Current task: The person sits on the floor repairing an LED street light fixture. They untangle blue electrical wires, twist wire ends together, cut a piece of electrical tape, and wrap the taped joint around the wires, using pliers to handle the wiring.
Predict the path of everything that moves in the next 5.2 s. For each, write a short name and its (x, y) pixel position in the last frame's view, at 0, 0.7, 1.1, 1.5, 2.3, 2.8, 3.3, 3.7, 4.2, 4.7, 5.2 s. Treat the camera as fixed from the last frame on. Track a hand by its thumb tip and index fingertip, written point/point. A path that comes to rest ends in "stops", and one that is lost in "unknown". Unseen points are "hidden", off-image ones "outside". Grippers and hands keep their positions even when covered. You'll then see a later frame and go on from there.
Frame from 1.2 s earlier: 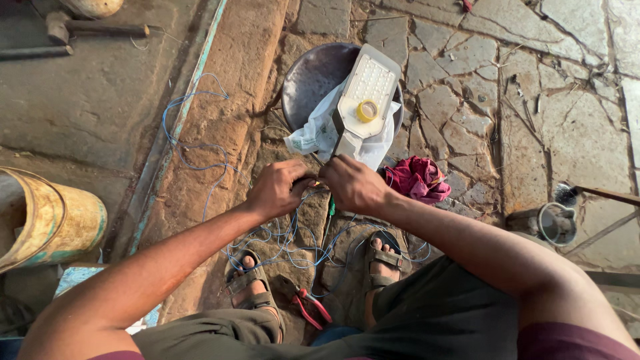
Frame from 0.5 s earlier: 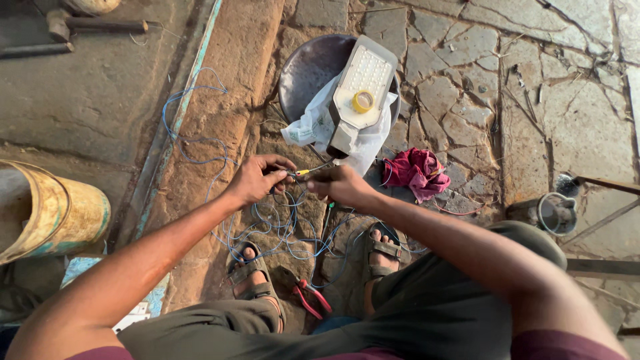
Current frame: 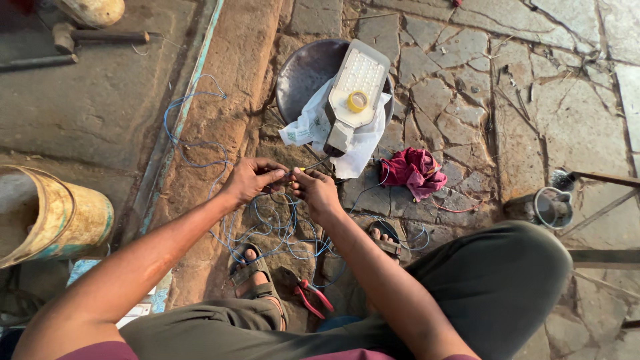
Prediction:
yellow electrical tape roll: (357, 101) (357, 101) (357, 101) (355, 101) (277, 190) (280, 185) (281, 189) (283, 188) (287, 194) (285, 183) (284, 188)
tangled blue electrical wire: (282, 210) (280, 213) (283, 211) (282, 213) (275, 222) (274, 219) (275, 217) (273, 218) (277, 220) stops
left hand: (281, 173)/(285, 172) (281, 182)/(281, 183) (283, 182)/(279, 190) (284, 185)/(281, 193) (271, 185)/(271, 180) (274, 183)/(274, 178) (272, 177)/(271, 175) (277, 184)/(276, 175) (277, 184)/(278, 180) (281, 193)/(275, 193) (279, 193)/(274, 194)
right hand: (296, 168)/(295, 173) (298, 176)/(296, 179) (296, 175)/(294, 182) (345, 99)/(359, 73) (278, 195)/(282, 182) (280, 192)/(284, 170) (283, 197)/(287, 177) (284, 194)/(291, 168) (293, 192)/(292, 174) (285, 174)/(280, 164) (284, 198)/(282, 177)

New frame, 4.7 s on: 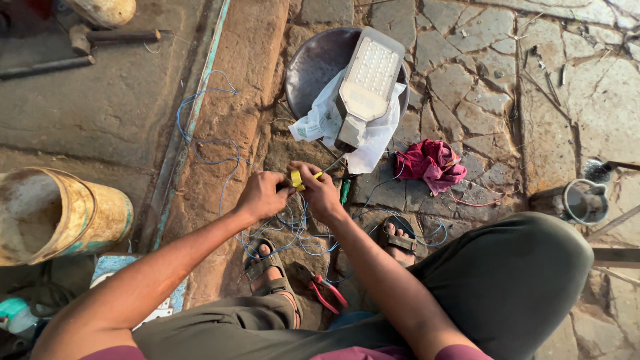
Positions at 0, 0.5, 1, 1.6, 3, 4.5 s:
yellow electrical tape roll: (297, 179) (296, 183) (297, 182) (304, 192) (292, 173) (308, 192)
left hand: (293, 189)/(288, 189) (291, 190)/(286, 190) (287, 189)/(286, 187) (292, 184)/(292, 182) (295, 184)/(292, 189) (294, 182)/(298, 176)
right hand: (297, 170)/(292, 160) (297, 194)/(294, 172) (306, 192)/(298, 188) (312, 205)/(305, 183) (299, 188)/(296, 159) (314, 185)/(305, 184)

